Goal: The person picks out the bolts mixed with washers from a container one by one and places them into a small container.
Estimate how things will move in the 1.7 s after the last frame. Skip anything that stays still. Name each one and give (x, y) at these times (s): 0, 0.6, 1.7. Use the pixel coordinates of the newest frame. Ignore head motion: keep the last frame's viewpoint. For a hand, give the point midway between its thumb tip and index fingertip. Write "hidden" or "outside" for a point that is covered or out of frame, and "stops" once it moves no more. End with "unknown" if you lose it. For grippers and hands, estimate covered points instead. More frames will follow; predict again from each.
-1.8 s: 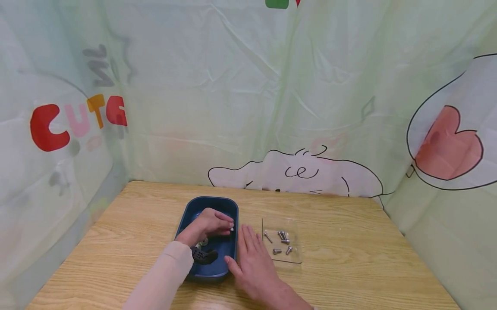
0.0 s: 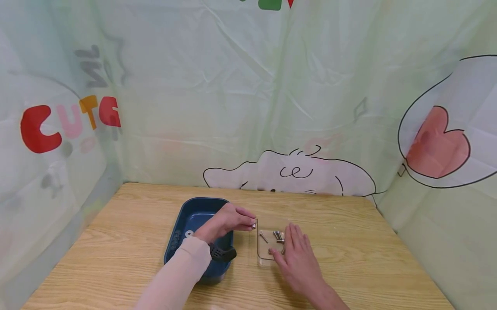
small silver bolt: (254, 226) (271, 232) hidden
left hand: (267, 219) (284, 225) unknown

